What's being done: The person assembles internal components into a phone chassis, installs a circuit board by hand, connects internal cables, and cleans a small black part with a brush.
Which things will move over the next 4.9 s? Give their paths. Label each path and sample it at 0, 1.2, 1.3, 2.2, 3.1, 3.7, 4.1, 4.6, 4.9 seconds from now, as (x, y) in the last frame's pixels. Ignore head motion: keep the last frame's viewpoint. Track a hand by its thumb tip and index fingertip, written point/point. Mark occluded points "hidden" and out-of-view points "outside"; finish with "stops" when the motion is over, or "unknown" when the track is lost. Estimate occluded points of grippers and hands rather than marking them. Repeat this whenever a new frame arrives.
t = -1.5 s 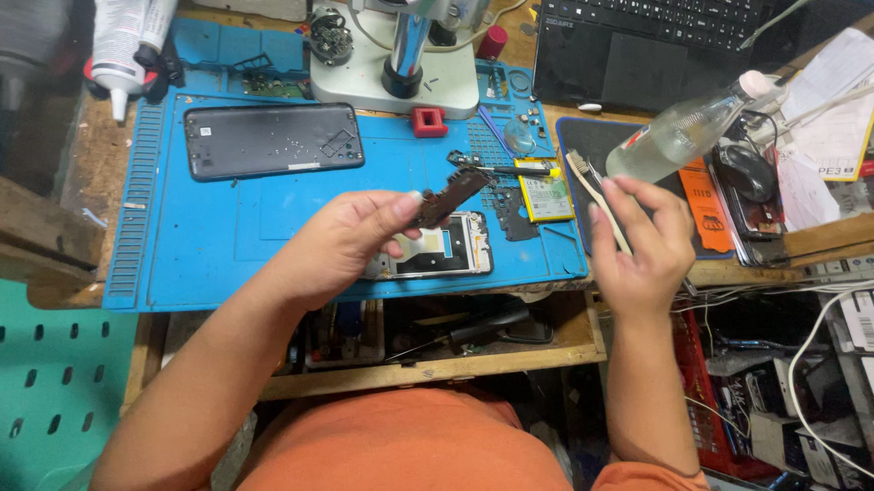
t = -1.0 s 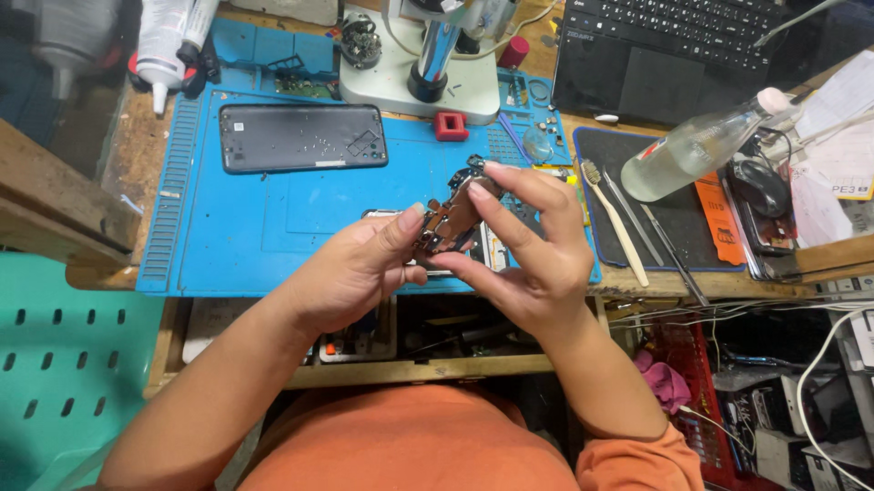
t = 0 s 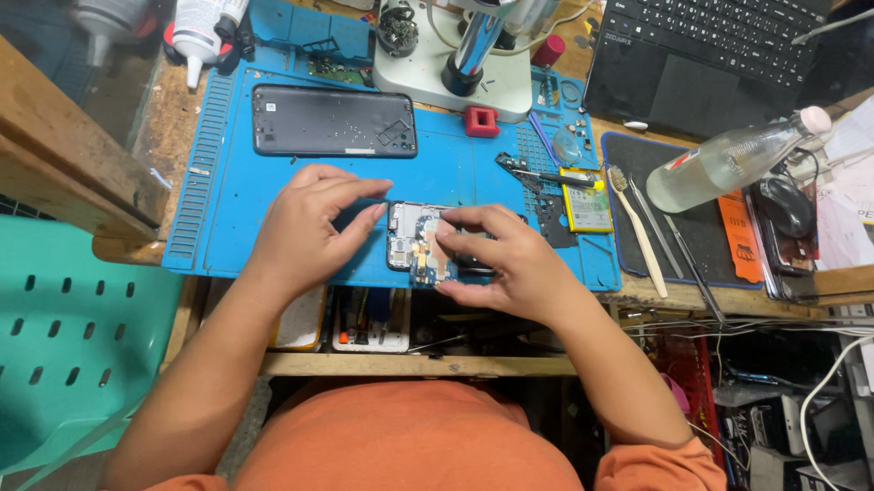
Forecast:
phone motherboard with copper shield: (432, 251) (413, 233) (413, 232) (413, 231) (413, 235) stops
left hand: (379, 213)/(383, 188) (380, 228)/(392, 194) (381, 231)/(393, 198) (395, 246)/(393, 201) (400, 279)/(402, 192) (400, 285)/(400, 192) stops
right hand: (447, 289)/(439, 235) (426, 274)/(411, 238) (426, 274)/(411, 238) (426, 265)/(412, 242) (432, 270)/(436, 214) (433, 277)/(435, 215) (438, 272)/(433, 221) (450, 272)/(435, 241) (458, 254)/(439, 241)

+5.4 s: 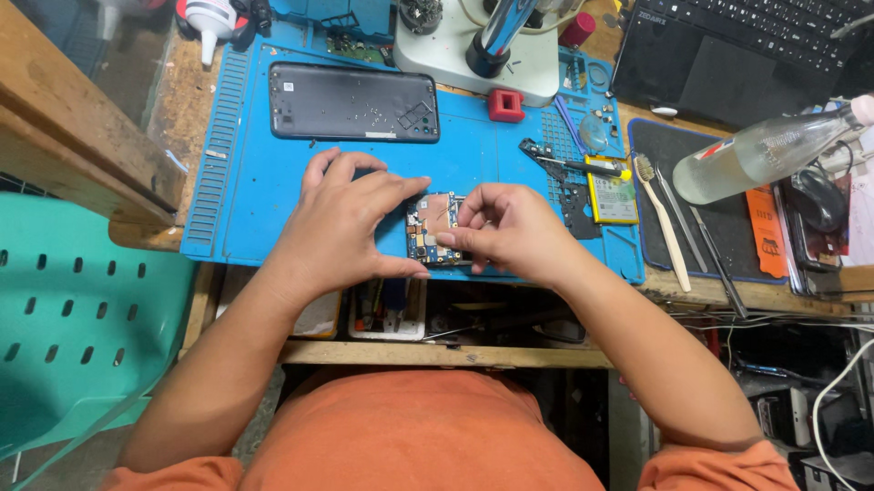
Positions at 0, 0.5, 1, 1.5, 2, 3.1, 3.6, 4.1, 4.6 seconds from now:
left hand: (424, 278)/(423, 181) (420, 279)/(422, 171) (423, 278)/(422, 172) (420, 278)/(421, 193) (419, 277)/(420, 206) (419, 280)/(419, 206) (426, 269)/(437, 218) (424, 254)/(438, 219) (425, 274)/(432, 222)
right hand: (444, 237)/(462, 231) (450, 240)/(445, 194) (450, 249)/(443, 203) (448, 253)/(442, 208) (446, 270)/(431, 234) (451, 277)/(444, 238) (465, 292)/(457, 249) (476, 290)/(454, 266) (467, 207)/(462, 184)

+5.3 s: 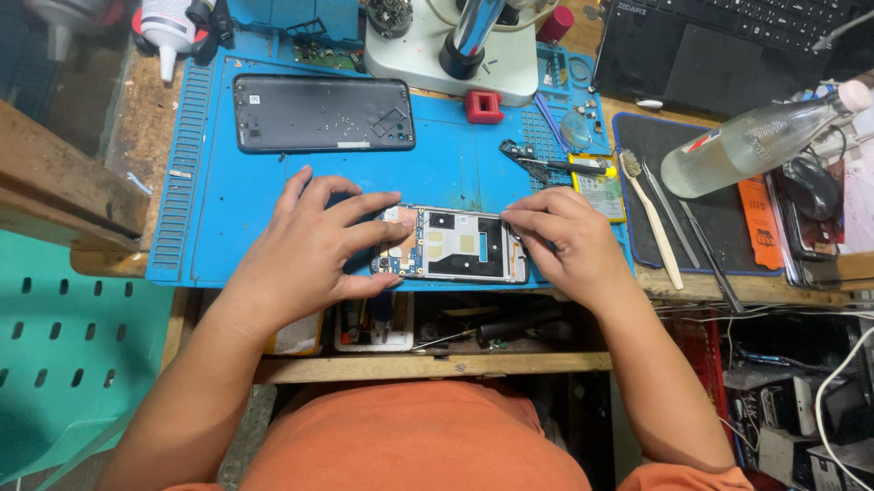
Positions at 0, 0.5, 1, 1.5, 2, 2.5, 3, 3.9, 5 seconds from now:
open phone chassis: (452, 244) (452, 245) (449, 245) (448, 245) (447, 244) (443, 247) stops
left hand: (394, 282)/(407, 229) (395, 281)/(407, 230) (394, 281)/(404, 230) (394, 281)/(404, 229) (393, 280)/(403, 228) (389, 283)/(394, 225) (388, 280)/(394, 222) (367, 202)/(375, 192) (368, 209)/(375, 194)
right hand: (521, 232)/(508, 218) (496, 213)/(490, 205) (480, 212)/(471, 204) (452, 206)/(439, 199) (426, 204)/(416, 197) (429, 209)/(411, 200) (436, 226)/(408, 206) (435, 230)/(402, 201) (425, 223)/(401, 206)

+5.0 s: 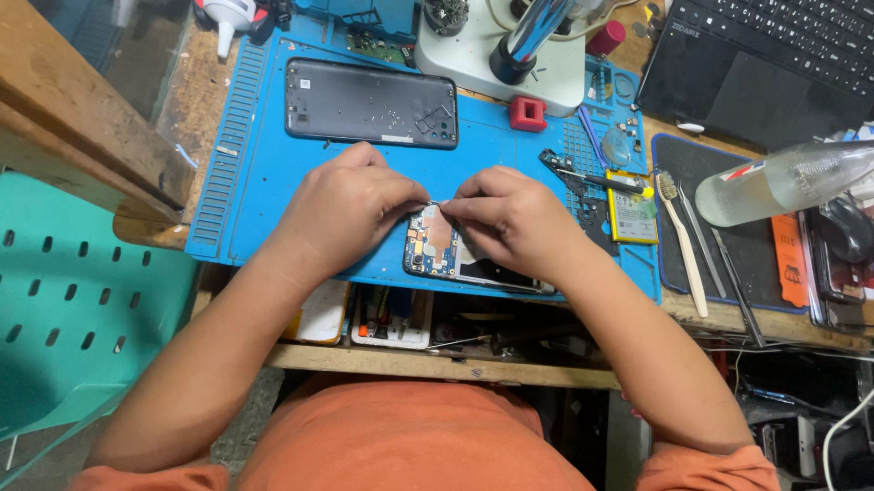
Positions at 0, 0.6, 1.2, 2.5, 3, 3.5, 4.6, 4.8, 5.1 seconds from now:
left hand: (412, 211)/(421, 198) (419, 217)/(419, 207) (415, 219)/(418, 209) (415, 218)/(418, 207) (415, 220)/(418, 209) (417, 219)/(420, 208) (418, 223)/(420, 214) (424, 227)/(424, 207) (433, 291)/(443, 239)
right hand: (465, 232)/(445, 212) (468, 226)/(435, 207) (468, 223)/(435, 210) (473, 224)/(435, 207) (473, 223)/(431, 207) (471, 226)/(438, 208) (503, 225)/(485, 209) (555, 230)/(559, 219) (608, 266)/(616, 235)

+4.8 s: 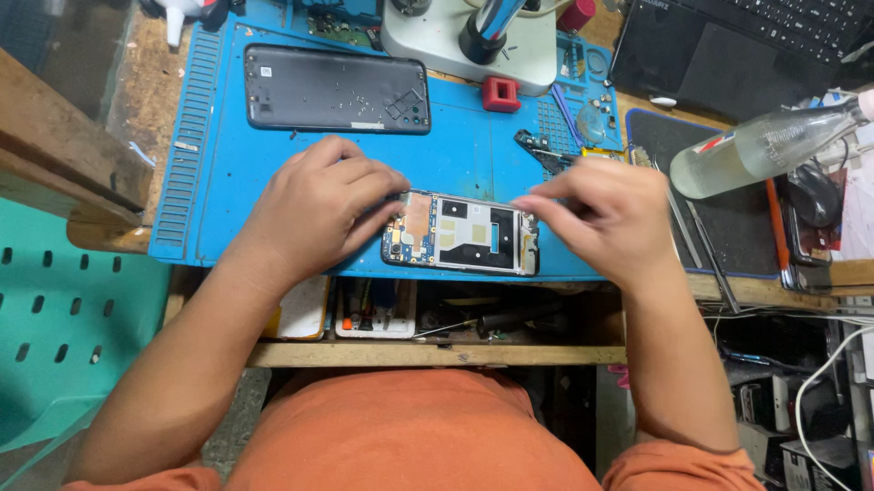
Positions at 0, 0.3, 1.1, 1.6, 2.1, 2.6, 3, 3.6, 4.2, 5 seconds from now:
open phone chassis: (460, 233) (464, 237) (476, 243) (476, 243) (476, 243) (486, 235) (439, 216) (420, 224) (414, 222) (411, 220)
small dark circuit board: hidden hidden hidden hidden hidden (570, 164) (560, 156) (531, 211) (487, 232) (483, 219)
left hand: (400, 210)/(398, 190) (413, 276)/(420, 221) (366, 436)/(354, 411) (403, 436)/(414, 399) (464, 414)/(517, 366) (461, 280)/(484, 175) (407, 257)/(435, 150) (426, 270)/(447, 185) (455, 272)/(471, 188) (459, 271)/(469, 190)
right hand: (533, 205)/(536, 193) (587, 237)/(592, 205) (675, 269)/(695, 253) (668, 261)/(680, 251) (660, 229)/(664, 208) (567, 156)/(570, 142) (550, 144)/(555, 124) (542, 217)/(536, 194) (500, 236)/(495, 215) (496, 223)/(495, 212)

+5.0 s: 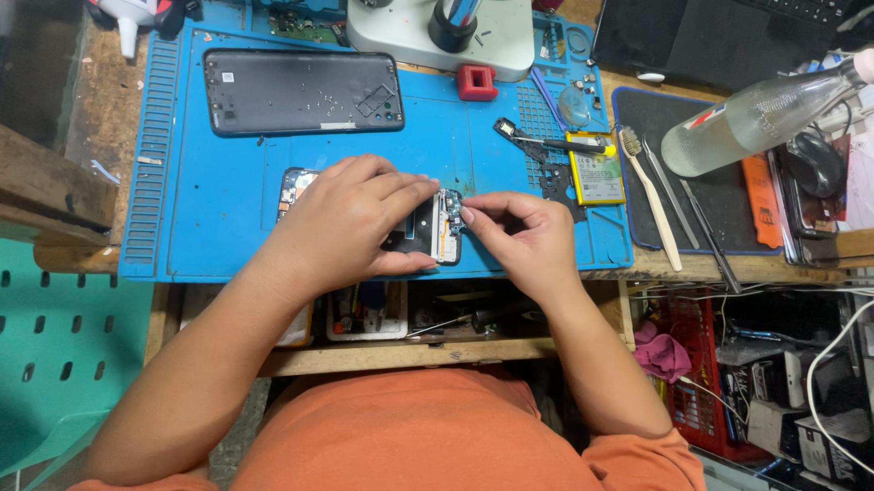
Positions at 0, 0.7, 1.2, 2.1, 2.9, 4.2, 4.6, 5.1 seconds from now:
small dark circuit board: (455, 211) (467, 212) (461, 215) (453, 214) (448, 215) (451, 209) (458, 211) (477, 206)
right hand: (468, 214)/(468, 203) (482, 216)/(481, 191) (483, 229)/(472, 212) (471, 228)/(461, 219) (470, 225)/(455, 215) (449, 233)/(463, 194) (477, 211)/(480, 202) (496, 197)/(494, 184)

